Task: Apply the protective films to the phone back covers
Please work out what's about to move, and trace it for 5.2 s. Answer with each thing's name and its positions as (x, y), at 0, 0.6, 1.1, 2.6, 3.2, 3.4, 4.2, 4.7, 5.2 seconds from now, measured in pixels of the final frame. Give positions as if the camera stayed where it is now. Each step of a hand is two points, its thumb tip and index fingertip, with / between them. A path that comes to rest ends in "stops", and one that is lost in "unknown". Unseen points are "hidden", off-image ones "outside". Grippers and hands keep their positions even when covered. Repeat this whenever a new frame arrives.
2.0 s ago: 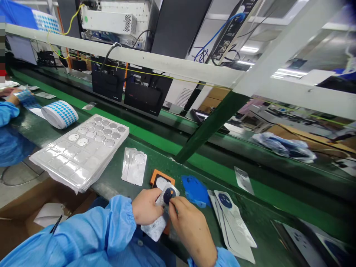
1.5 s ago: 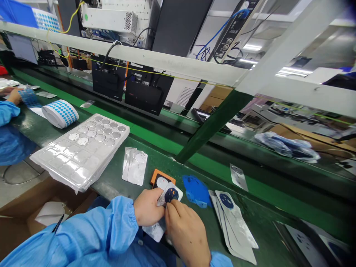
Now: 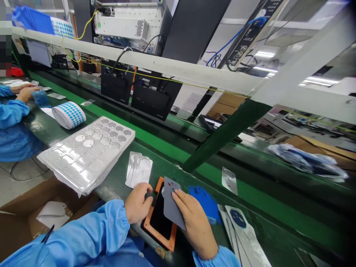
phone back cover: (174, 203) (168, 209) (167, 208) (161, 192) (140, 172) stops
round white protective film: (88, 143) (88, 143) (88, 143) (88, 143) (88, 143) (89, 142) hidden hidden (168, 195)
left hand: (150, 200)/(154, 192) (148, 199)/(153, 197) (151, 196)/(158, 194) (161, 195)/(162, 192) (89, 144)/(87, 138) (89, 146)/(86, 140) unknown
right hand: (179, 212)/(172, 194) (180, 220)/(165, 201) (177, 219)/(164, 202) (148, 218)/(157, 195) (136, 183)/(138, 174) (137, 182)/(139, 175) (142, 180)/(142, 174) (175, 193)/(169, 184) (168, 204)/(165, 197)

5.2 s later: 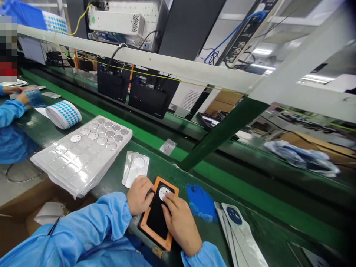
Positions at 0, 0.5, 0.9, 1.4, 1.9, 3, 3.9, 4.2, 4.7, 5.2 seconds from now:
phone back cover: (240, 234) (240, 234) (241, 237) (197, 221) (157, 227) (159, 231) (169, 231) (181, 232) (166, 206) (165, 207)
round blue film liner: (234, 215) (234, 215) (234, 215) (197, 198) (168, 208) (171, 211) hidden hidden hidden hidden
left hand: (151, 193)/(154, 191) (161, 199)/(169, 197) (160, 199)/(166, 197) (175, 210)/(175, 200) (156, 220)/(163, 209) (159, 223)/(167, 213) (162, 222)/(169, 206) (175, 223)/(179, 212) (144, 198)/(151, 195) (144, 197)/(150, 194)
right hand: (164, 203)/(161, 196) (177, 208)/(174, 198) (248, 235)/(255, 237) (212, 222)/(211, 212) (167, 218)/(166, 212) (171, 227)/(165, 227) (180, 229)/(184, 203) (179, 236)/(178, 217) (175, 215)/(164, 198) (175, 219)/(162, 200)

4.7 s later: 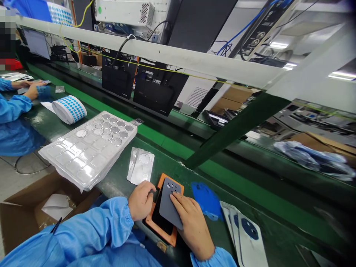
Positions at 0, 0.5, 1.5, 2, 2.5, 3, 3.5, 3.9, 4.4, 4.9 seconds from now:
phone back cover: (172, 203) (171, 205) (166, 214) (167, 208) (159, 179) (143, 169) stops
round white protective film: (81, 133) (81, 133) (81, 133) (81, 133) (81, 133) (81, 134) (99, 147) (121, 163) (172, 191) (169, 189)
left hand: (150, 195)/(157, 192) (149, 194)/(156, 191) (166, 195)/(163, 192) (164, 205)/(163, 201) (158, 183)/(160, 185) (80, 129)/(77, 127) (86, 127)/(83, 125) (121, 153)/(120, 152) (155, 185)/(156, 181) (155, 188)/(158, 188)
right hand: (181, 212)/(170, 196) (182, 216)/(168, 197) (164, 170)/(162, 165) (173, 180)/(173, 177) (150, 194)/(150, 176) (135, 181)/(138, 172) (137, 178)/(140, 174) (138, 193)/(143, 171) (168, 192)/(171, 180) (171, 195)/(168, 189)

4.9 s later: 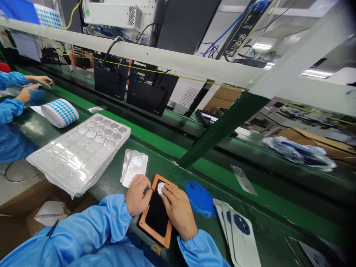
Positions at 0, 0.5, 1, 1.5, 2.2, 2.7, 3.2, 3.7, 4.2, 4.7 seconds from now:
phone back cover: (244, 240) (244, 240) (247, 245) (233, 223) (193, 227) (155, 226) (158, 228) (160, 230) (167, 229) (171, 203)
phone back cover: hidden hidden hidden (211, 214) (232, 227) stops
round blue film liner: (241, 224) (241, 224) (244, 225) (239, 204) (194, 199) (163, 204) (167, 206) (201, 203) hidden hidden
round blue film liner: hidden hidden hidden (216, 195) (226, 209) stops
left hand: (149, 189)/(151, 189) (157, 192)/(163, 191) (160, 197)/(167, 196) (170, 199)/(168, 194) (177, 213)/(177, 203) (157, 218)/(165, 208) (158, 218)/(166, 211) (158, 219)/(165, 205) (163, 219)/(171, 206) (148, 195)/(151, 188)
right hand: (164, 195)/(162, 189) (165, 196)/(160, 189) (246, 236)/(262, 243) (245, 227)/(236, 222) (208, 220)/(210, 205) (163, 213)/(160, 210) (168, 220)/(163, 213) (209, 202)/(207, 201) (181, 230)/(185, 205) (176, 207)/(167, 192)

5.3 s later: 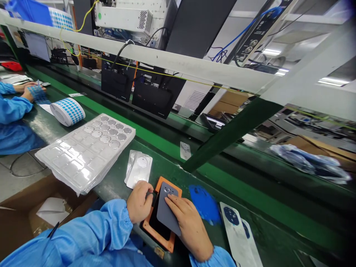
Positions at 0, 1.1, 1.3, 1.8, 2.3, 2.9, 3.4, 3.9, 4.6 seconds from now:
phone back cover: (169, 208) (163, 211) (163, 218) (164, 209) (165, 210) (142, 180) (141, 170) stops
left hand: (148, 195)/(153, 193) (167, 196)/(168, 188) (166, 200)/(162, 182) (165, 202)/(159, 190) (163, 201)/(163, 194) (141, 170)/(141, 162) (94, 134)/(94, 132) (117, 147)/(115, 140) (156, 192)/(157, 189)
right hand: (174, 211)/(165, 198) (172, 173)/(168, 168) (160, 170)/(159, 165) (172, 187)/(174, 182) unknown

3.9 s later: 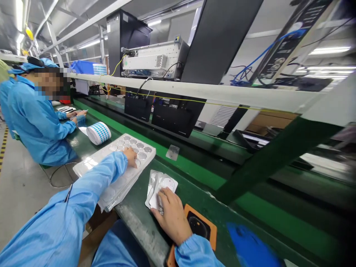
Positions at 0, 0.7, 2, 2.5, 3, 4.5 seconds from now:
phone back cover: outside outside outside (186, 263) outside outside
round white protective film: hidden (195, 224) (199, 231) (197, 229) (195, 227) (195, 227)
round blue film liner: outside outside outside (196, 238) (199, 247) (264, 253)
left hand: (138, 166)/(136, 159) (179, 223)/(182, 219) (190, 231)/(195, 231) (190, 254)/(194, 238) (188, 261)/(196, 247) (190, 260)/(196, 243)
right hand: (156, 207)/(157, 193) (200, 229)/(195, 223) outside (197, 258)/(203, 248) (202, 261)/(196, 257) (269, 252)/(261, 248)

